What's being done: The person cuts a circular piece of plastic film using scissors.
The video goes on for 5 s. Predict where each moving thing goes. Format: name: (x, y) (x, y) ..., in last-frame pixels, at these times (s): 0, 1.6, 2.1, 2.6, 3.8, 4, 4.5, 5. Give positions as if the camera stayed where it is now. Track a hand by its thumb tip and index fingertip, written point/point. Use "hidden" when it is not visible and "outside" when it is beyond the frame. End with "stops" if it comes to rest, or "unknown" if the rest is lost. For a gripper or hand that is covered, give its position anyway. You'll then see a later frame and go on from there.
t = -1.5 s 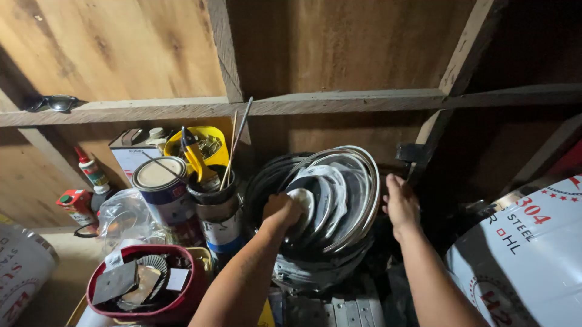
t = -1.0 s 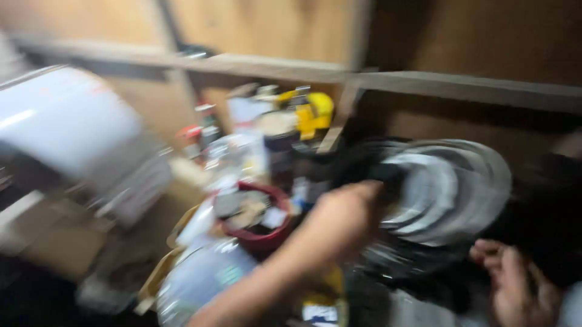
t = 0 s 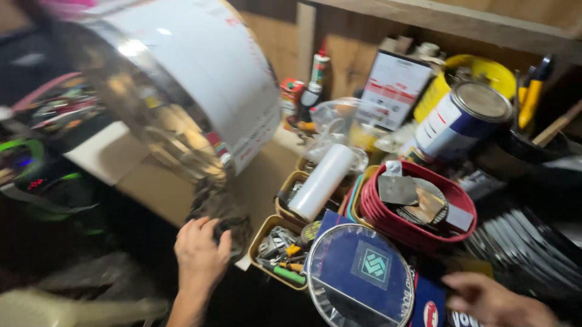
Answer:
round metal hoop covered with clear plastic film: (359, 278) (343, 259) (141, 229) (10, 247) (53, 233) (3, 210) (30, 199) (59, 200)
left hand: (226, 234)/(216, 221) (323, 285)/(295, 298) (131, 259)/(152, 257) (27, 257)/(21, 267) outside/(8, 234) outside outside (5, 206)/outside

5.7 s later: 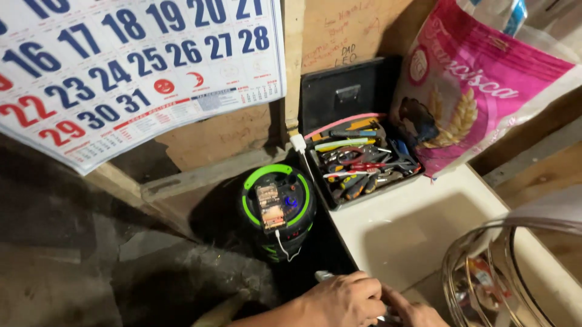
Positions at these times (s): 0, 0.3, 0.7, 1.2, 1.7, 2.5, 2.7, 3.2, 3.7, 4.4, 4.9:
round metal hoop covered with clear plastic film: (382, 313) (368, 299) (381, 280) (392, 303) (389, 293) (379, 299) (384, 301) (385, 300) (388, 274) (387, 287) (388, 288)
left hand: (379, 320)/(370, 314) (354, 301)/(368, 289) (367, 301)/(358, 291) (370, 301)/(369, 298) (383, 313)/(374, 307) (368, 304)/(358, 298) (377, 302)/(361, 293) (372, 300)/(380, 290) (390, 312)/(381, 306) (374, 288)/(385, 281) (365, 309)/(374, 295)
right hand: (389, 318)/(381, 283) (395, 318)/(379, 299) (402, 320)/(389, 296) (411, 322)/(397, 304) (402, 326)/(392, 302) outside/(389, 296) outside/(398, 297) outside/(403, 300) (410, 321)/(396, 295) (397, 316)/(395, 289) (399, 318)/(392, 299)

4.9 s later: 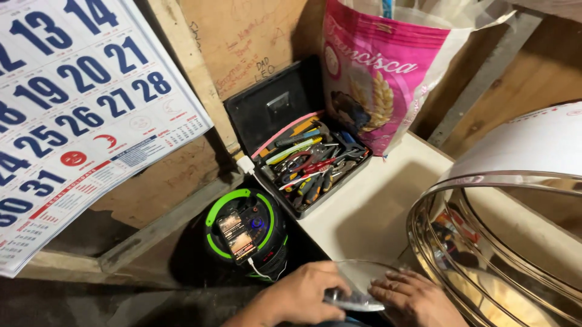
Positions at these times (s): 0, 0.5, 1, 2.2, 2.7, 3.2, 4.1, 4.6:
round metal hoop covered with clear plastic film: (362, 283) (349, 280) (352, 246) (344, 251) (354, 246) (345, 249) (355, 237) (344, 259)
left hand: (341, 315)/(347, 297) (335, 308)/(322, 298) (348, 302)/(346, 299) (335, 281)/(340, 272) (281, 229)/(272, 224) (301, 238)/(299, 238) (307, 230)/(309, 217) (303, 215)/(308, 208)
right hand: (383, 307)/(371, 291) (373, 304)/(357, 289) (363, 296)/(348, 265) (390, 278)/(362, 257) (393, 290)/(372, 264) (373, 297)/(356, 271) (357, 237)/(361, 208) (353, 220)/(355, 195)

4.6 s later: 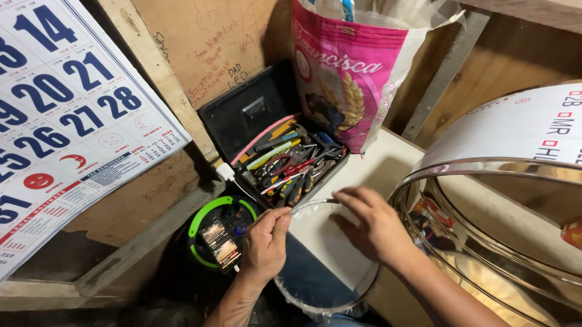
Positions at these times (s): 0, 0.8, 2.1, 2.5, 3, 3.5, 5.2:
round metal hoop covered with clear plastic film: (327, 257) (330, 273) (346, 270) (347, 272) (332, 266) (327, 264) (381, 306)
left hand: (285, 217)/(289, 210) (314, 223)/(301, 231) (307, 243)/(300, 243) (303, 233)/(304, 243) (294, 219)/(292, 235) (292, 237)/(293, 233) (284, 171)/(276, 176)
right hand: (333, 218)/(333, 194) (333, 216)/(334, 221) (356, 211)/(361, 226) (360, 213)/(362, 225) (345, 209)/(348, 223) (350, 217)/(347, 227) (395, 315)/(393, 321)

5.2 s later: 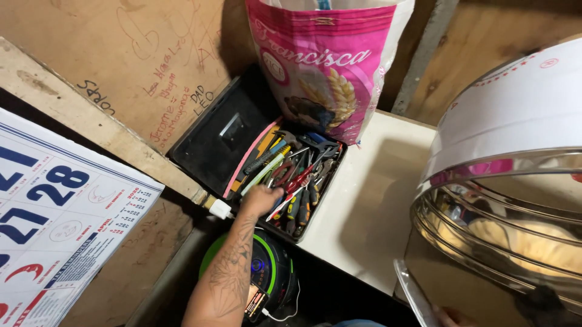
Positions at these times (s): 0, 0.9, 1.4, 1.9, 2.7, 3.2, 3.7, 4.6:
round metal hoop covered with clear plastic film: (418, 298) (438, 326) outside outside outside (402, 294) (417, 312) outside
scissors with dark handles: (274, 182) (295, 278) (326, 315) outside (339, 282) (316, 267) (335, 294) outside
left hand: (284, 189)/(276, 196) (270, 296)/(269, 295) unknown
right hand: (437, 304)/(435, 309) (482, 302)/(472, 299) outside outside/(561, 324) (390, 270)/(380, 253) outside outside outside

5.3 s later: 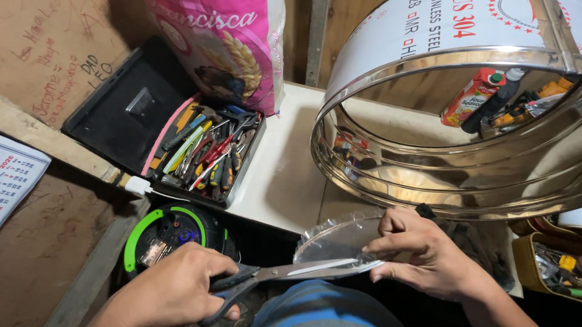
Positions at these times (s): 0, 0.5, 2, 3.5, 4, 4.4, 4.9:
round metal hoop covered with clear plastic film: (346, 245) (344, 249) (341, 249) (356, 251) (353, 256) (358, 250) (363, 245)
scissors with dark handles: (271, 273) (269, 281) (278, 286) (280, 294) (294, 297) (302, 293) (290, 288)
left hand: (233, 314)/(230, 297) (247, 315)/(240, 310) (265, 320)/(264, 311) outside/(253, 312) (260, 323)/(262, 319) (270, 319)/(260, 310) (259, 323)/(251, 309)
right hand: (374, 277)/(364, 252) (372, 274)/(360, 247) (359, 267)/(357, 217) (394, 284)/(397, 254) (386, 286)/(390, 259) (388, 287)/(395, 256) (399, 284)/(406, 255)

